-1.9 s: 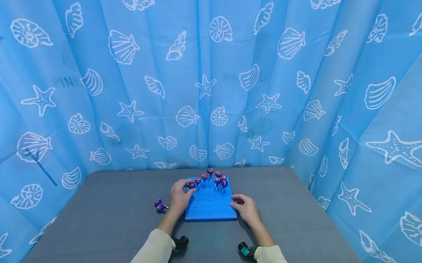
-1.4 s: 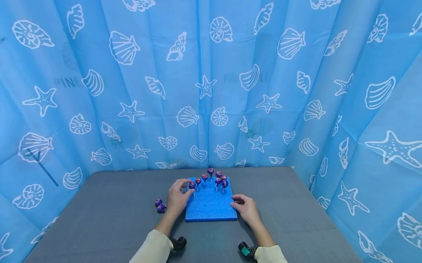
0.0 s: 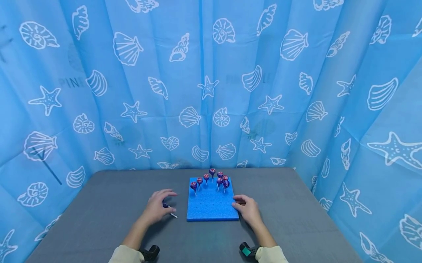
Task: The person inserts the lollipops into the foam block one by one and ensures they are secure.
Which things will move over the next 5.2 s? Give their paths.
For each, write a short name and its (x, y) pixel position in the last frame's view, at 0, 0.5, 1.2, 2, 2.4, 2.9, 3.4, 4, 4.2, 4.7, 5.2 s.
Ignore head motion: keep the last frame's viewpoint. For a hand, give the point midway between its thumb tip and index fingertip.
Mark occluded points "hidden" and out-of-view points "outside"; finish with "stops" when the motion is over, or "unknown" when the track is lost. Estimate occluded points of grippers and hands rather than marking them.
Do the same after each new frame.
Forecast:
purple wrapped lollipop: (163, 208) (163, 208) (163, 208) (167, 203) (173, 202) (177, 201) (181, 201) (185, 198) (189, 197) (194, 195) (196, 198)
left hand: (180, 202) (174, 206) (169, 209) (173, 203) (178, 202) (182, 202) (188, 201) (193, 198) (196, 196) (200, 195) (202, 198)

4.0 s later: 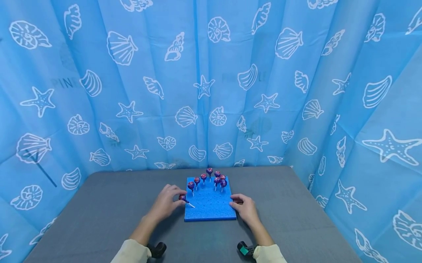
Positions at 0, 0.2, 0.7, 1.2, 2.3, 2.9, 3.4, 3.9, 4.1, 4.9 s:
purple wrapped lollipop: (183, 198) (186, 196) (191, 195) (193, 197) stops
left hand: (191, 198) (193, 195) (198, 194) (200, 198) (197, 198) (184, 200) (175, 200) (168, 199) (166, 199) (163, 200)

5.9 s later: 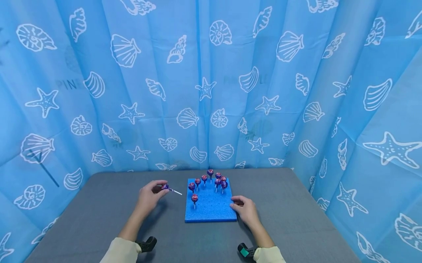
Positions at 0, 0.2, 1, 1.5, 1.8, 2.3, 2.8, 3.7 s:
purple wrapped lollipop: (166, 188) (168, 184) (188, 183) (197, 187) (201, 188) stops
left hand: (171, 187) (175, 184) (195, 183) (206, 187) (209, 189) stops

